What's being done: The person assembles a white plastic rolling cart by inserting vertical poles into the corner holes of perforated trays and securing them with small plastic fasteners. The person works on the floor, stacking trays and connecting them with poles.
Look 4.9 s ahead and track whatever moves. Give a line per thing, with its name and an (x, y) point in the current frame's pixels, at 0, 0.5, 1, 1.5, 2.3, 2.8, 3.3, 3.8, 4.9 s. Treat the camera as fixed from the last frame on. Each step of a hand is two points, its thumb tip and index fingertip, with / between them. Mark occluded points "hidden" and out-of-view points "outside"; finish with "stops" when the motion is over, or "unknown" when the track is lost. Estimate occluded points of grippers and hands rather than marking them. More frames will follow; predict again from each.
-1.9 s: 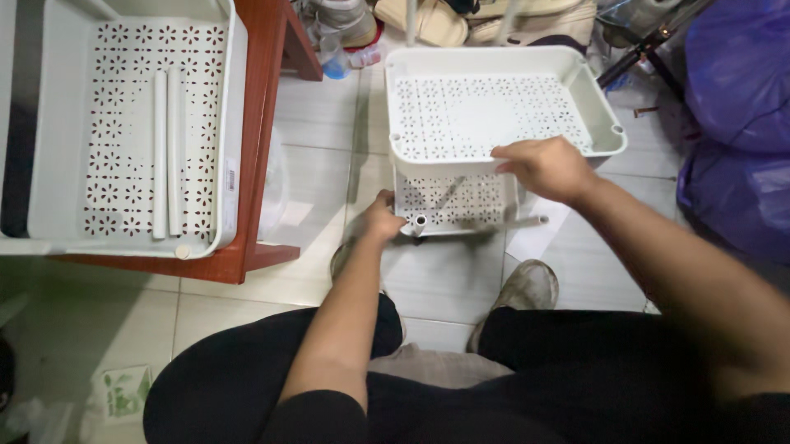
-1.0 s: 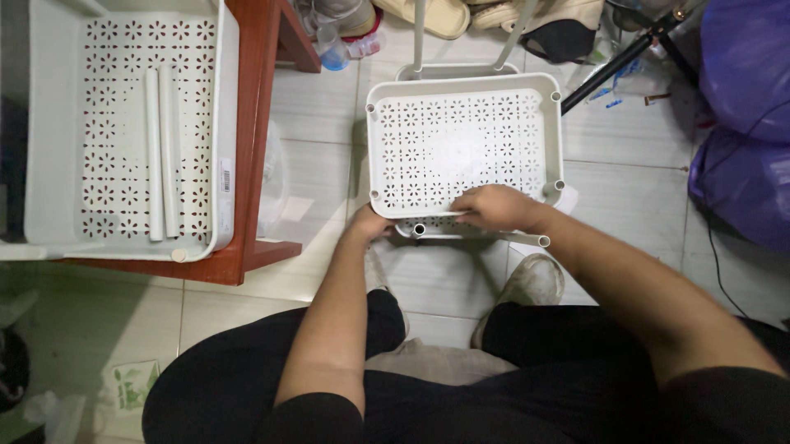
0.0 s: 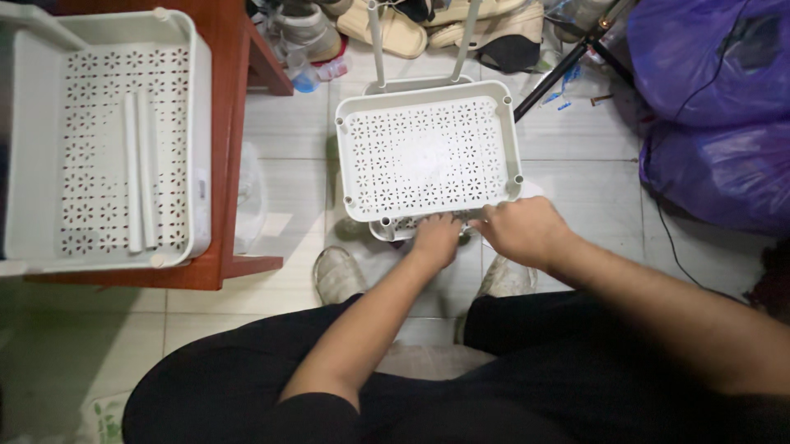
white plastic pole: (476, 224) (476, 221) (472, 220) (501, 185) (437, 176) (418, 189) (431, 184) stops
white plastic pole: (388, 226) (388, 226) (388, 226) (388, 226) (388, 226) (388, 226) (393, 221) (381, 221) (407, 174)
left hand: (451, 236)/(454, 228) (446, 234)/(448, 237) (445, 235)/(450, 237) (458, 234)/(460, 227) (476, 195)/(479, 190) (457, 262)/(459, 255) (388, 266)/(385, 256) (392, 236)/(389, 228) (398, 210)/(393, 210)
right hand: (477, 225)/(497, 225) (474, 229)/(491, 223) (483, 228)/(482, 225) (528, 188)/(525, 180) (489, 188)/(485, 176) (464, 193)/(458, 184) (399, 241)/(386, 214) (376, 227)/(388, 215) (427, 147)/(414, 141)

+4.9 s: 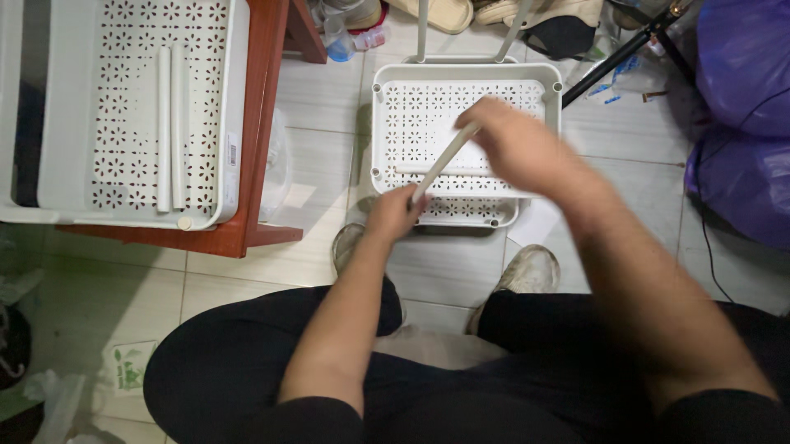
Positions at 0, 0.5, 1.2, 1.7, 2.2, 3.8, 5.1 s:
white plastic pole: (443, 162) (467, 148) (469, 151) (462, 154) (471, 175) stops
white plastic pole: (513, 30) (513, 30) (513, 30) (513, 30) (513, 30) (501, 20) (466, 139)
left hand: (426, 197)/(420, 196) (423, 159)/(414, 145) (420, 155)/(409, 143) (416, 162)/(405, 142) (440, 148)/(440, 122) (455, 112)/(440, 70) (410, 115)/(398, 93)
right hand: (475, 138)/(461, 129) (519, 151)/(521, 139) (513, 159)/(518, 146) (515, 160)/(508, 151) (541, 51)/(561, 29) outside (489, 76)/(499, 63)

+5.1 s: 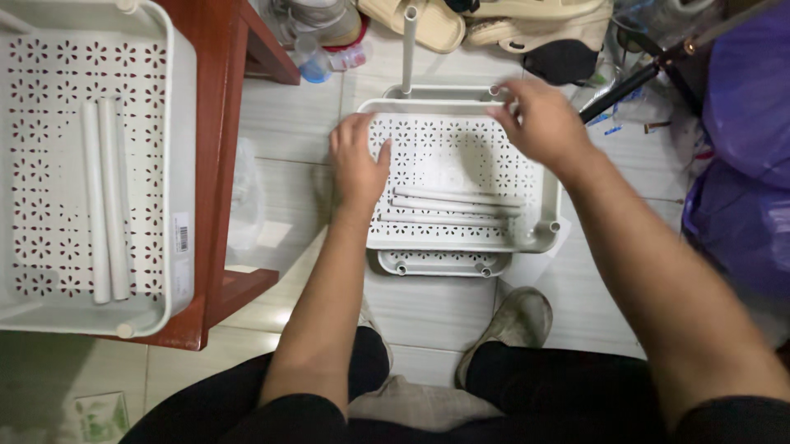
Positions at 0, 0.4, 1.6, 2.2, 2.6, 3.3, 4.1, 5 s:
white perforated tray: (454, 175) (453, 177) (455, 176) (457, 173) (455, 171) (521, 196) (581, 214) (571, 207)
white tray with wheels: (444, 263) (444, 263) (444, 263) (444, 263) (444, 263) (444, 263) (413, 179) (425, 174)
white plastic pole: (409, 51) (410, 58) (407, 39) (451, 152) (563, 214) stops
left hand: (390, 147)/(375, 121) (369, 164)/(360, 146) (365, 166)/(359, 147) (362, 161)/(356, 142) (361, 157)/(351, 141) (418, 182)/(409, 163) (365, 198)/(363, 190) (355, 201)/(349, 187)
right hand: (486, 113)/(499, 96) (392, 34)/(410, 14) (486, 12)/(481, 9) (508, 150)/(505, 143) (556, 156)/(584, 131) (613, 196)/(625, 181) (665, 235)/(677, 223) (634, 218)/(664, 204)

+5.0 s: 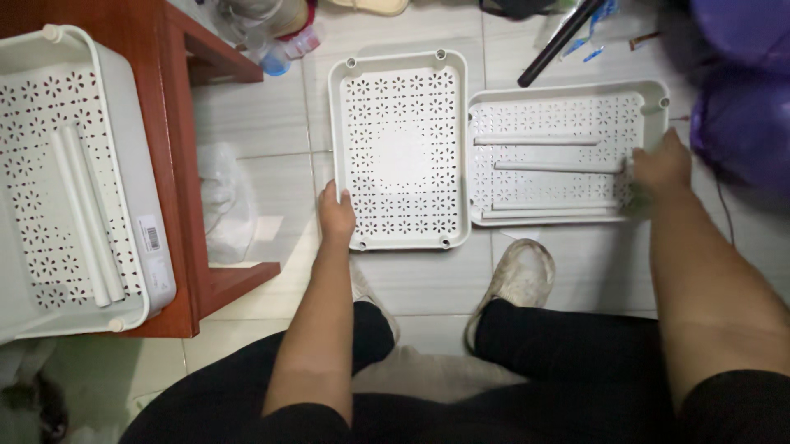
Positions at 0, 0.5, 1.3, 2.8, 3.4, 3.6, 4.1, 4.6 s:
white perforated tray: (565, 154) (575, 173) stops
white tray with wheels: (399, 150) (401, 164) (408, 238) stops
white tray with handle: (68, 185) (68, 185) (68, 185) (231, 90) (414, 116) (423, 133) stops
bunch of white poles: (86, 215) (86, 215) (86, 215) (86, 215) (86, 215) (86, 215) (86, 215) (407, 167)
left hand: (344, 191)/(337, 179) (352, 186)/(342, 171) (198, 203)/(192, 181) (267, 208)/(282, 198) (377, 219)/(390, 211) (382, 217)/(390, 212) (396, 222)/(386, 211) (398, 196)/(399, 144)
right hand: (638, 150)/(670, 127) (557, 136)/(541, 128) (460, 246)/(460, 235) (515, 121)/(505, 112) (514, 176)/(534, 139) (506, 196)/(517, 159) (506, 186)/(525, 155) (502, 194)/(516, 164)

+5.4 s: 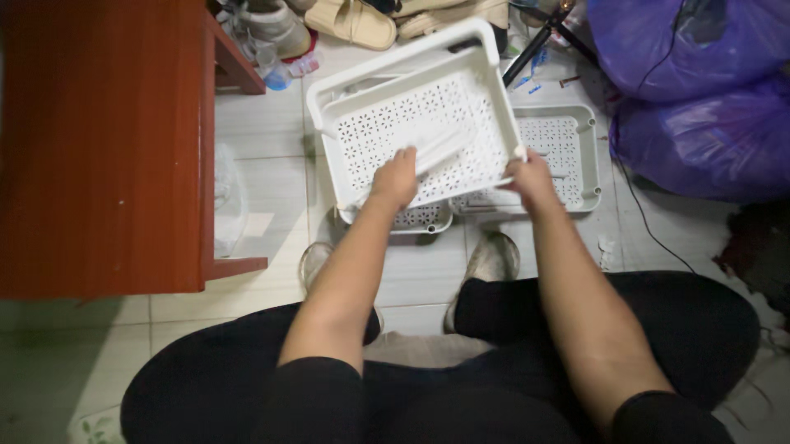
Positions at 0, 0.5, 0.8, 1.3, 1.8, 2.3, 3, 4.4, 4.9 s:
white tray with handle: (417, 123) (443, 130) (412, 116) (431, 105) (425, 139) (414, 170) (407, 169) stops
bunch of white poles: (426, 158) (453, 146) (391, 203) (264, 209) (291, 205) (325, 195) (378, 205) (397, 208) (367, 175)
white plastic pole: hidden hidden hidden hidden hidden hidden hidden (515, 152) (549, 104)
left hand: (407, 174)/(410, 155) (482, 80)/(464, 79) (429, 92)/(410, 76) (352, 115)/(374, 98) (321, 155)/(319, 154) (345, 204)/(331, 193) (402, 160)/(396, 152) (411, 177)/(415, 165) (376, 183)/(371, 170)
right hand: (507, 171)/(505, 153) (514, 134)/(541, 102) (472, 188)/(500, 132) (519, 143)/(484, 145) (507, 152)/(501, 147) (481, 185)/(486, 169) (482, 143)/(488, 126) (502, 148)/(499, 137) (511, 122)/(514, 114)

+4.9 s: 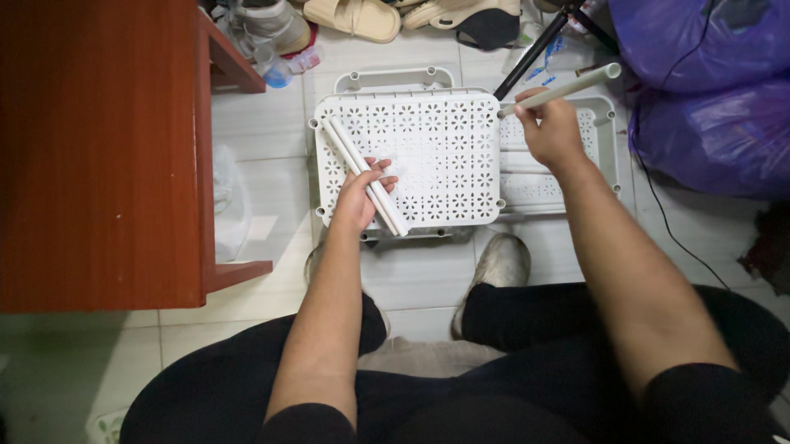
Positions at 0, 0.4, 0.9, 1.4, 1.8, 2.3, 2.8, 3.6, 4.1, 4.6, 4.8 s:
bunch of white poles: (365, 175) (363, 173) (364, 173) (363, 174) (365, 174) (367, 174) (394, 186) (382, 182) (383, 193) stops
white plastic pole: (559, 90) (547, 92) (540, 91) (532, 88) (539, 88) (539, 90) (536, 81) stops
white plastic pole: hidden hidden hidden hidden hidden hidden hidden (438, 47) (322, 68) (313, 83) (310, 81)
left hand: (377, 174)/(371, 160) (374, 174)/(371, 156) (375, 174)/(371, 156) (375, 174)/(371, 155) (376, 174)/(373, 156) (378, 170)/(373, 154) (418, 176)/(417, 176) (397, 179)/(406, 169) stops
right hand: (518, 108)/(520, 100) (509, 111)/(512, 105) (502, 108)/(510, 107) (505, 109)/(506, 97) (504, 107)/(512, 103) (504, 126)/(528, 102) (442, 165)/(429, 150) (384, 105)/(389, 92) (305, 106)/(301, 96) (300, 112)/(295, 103) (298, 112)/(298, 102)

